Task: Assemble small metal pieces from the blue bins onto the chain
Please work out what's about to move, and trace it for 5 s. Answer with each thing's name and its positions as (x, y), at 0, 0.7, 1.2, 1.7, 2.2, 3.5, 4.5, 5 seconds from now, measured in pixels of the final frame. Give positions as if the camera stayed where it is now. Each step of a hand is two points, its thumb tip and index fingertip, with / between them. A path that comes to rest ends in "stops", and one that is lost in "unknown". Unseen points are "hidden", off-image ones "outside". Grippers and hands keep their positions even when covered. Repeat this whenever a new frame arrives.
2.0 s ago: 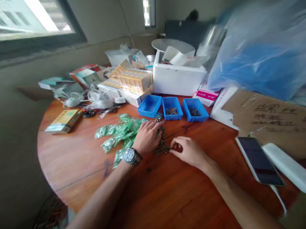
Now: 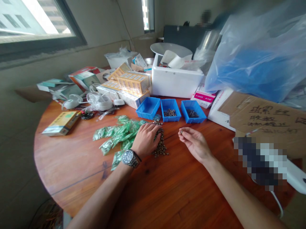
small metal piece: (180, 132) (173, 117) hidden hidden hidden hidden hidden hidden
small metal piece: hidden hidden (166, 154) (171, 146) (179, 133) hidden hidden hidden
small metal piece: hidden hidden hidden hidden hidden (166, 148) (177, 133) (175, 131)
right hand: (182, 133)/(180, 131) (174, 118)/(173, 117) (167, 155)/(170, 151) (171, 148)/(173, 146) (180, 136)/(182, 135) (168, 149)/(167, 148) (177, 135)/(178, 134) (175, 132)/(177, 131)

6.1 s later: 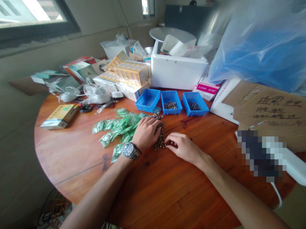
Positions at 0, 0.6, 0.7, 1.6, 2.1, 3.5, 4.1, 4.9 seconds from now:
small metal piece: (165, 144) (170, 134) (170, 133) (175, 128) (174, 100) hidden hidden hidden
right hand: (167, 145)/(165, 146) (172, 135)/(170, 133) (173, 133)/(172, 132) (175, 129)/(175, 128) (175, 102)/(174, 98) (174, 126)/(172, 124) (176, 125)/(175, 123) (167, 127)/(164, 127)

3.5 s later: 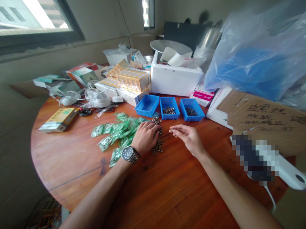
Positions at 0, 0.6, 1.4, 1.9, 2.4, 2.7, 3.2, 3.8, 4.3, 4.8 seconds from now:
small metal piece: hidden hidden hidden hidden (162, 140) (170, 131) (177, 125) (174, 117) hidden hidden
right hand: (172, 130)/(171, 129) (174, 129)/(173, 127) (165, 131)/(163, 132) (164, 142)/(162, 143) (164, 141)/(163, 143) (170, 132)/(170, 131) (178, 127)/(178, 125) (173, 117)/(175, 116) (164, 144)/(163, 144) (166, 147)/(167, 147)

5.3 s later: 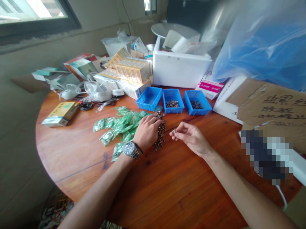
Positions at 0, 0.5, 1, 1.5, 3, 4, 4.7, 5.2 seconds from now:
small metal piece: (174, 132) (173, 129) (177, 102) hidden hidden hidden hidden hidden
small metal piece: hidden hidden hidden hidden hidden hidden (170, 126) (181, 118)
right hand: (174, 135)/(178, 133) (172, 131)/(176, 129) (176, 103)/(178, 99) (165, 130)/(164, 129) (176, 127)/(176, 125) (169, 123)/(168, 122) (170, 128)/(169, 125) (182, 119)/(182, 118)

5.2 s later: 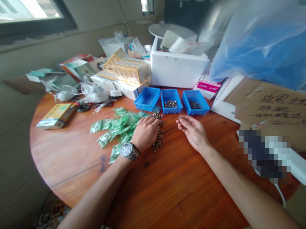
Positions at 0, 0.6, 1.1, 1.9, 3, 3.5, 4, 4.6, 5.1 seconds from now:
small metal piece: (179, 119) (176, 113) hidden hidden hidden hidden hidden hidden hidden
small metal piece: hidden hidden hidden (169, 127) (175, 102) hidden hidden hidden hidden
small metal piece: hidden hidden hidden hidden hidden hidden (169, 123) (171, 122) (174, 98)
right hand: (180, 120)/(180, 118) (176, 112)/(176, 112) (167, 125)/(163, 123) (168, 128)/(170, 126) (175, 104)/(175, 101) (164, 125)/(162, 123) (169, 124)/(170, 123) (171, 123)/(172, 121) (174, 100)/(174, 98)

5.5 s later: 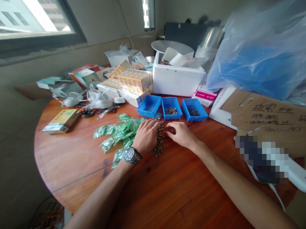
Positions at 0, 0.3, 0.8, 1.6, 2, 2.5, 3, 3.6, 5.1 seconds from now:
small metal piece: hidden (164, 138) (174, 123) (174, 119) (172, 108) hidden hidden hidden hidden
right hand: (166, 131)/(164, 131) (164, 138)/(163, 138) (174, 124)/(175, 124) (174, 118)/(175, 118) (173, 109)/(172, 108) (164, 128)/(161, 127) (167, 137)/(163, 134) (166, 136)/(166, 135) (165, 145)/(167, 143)

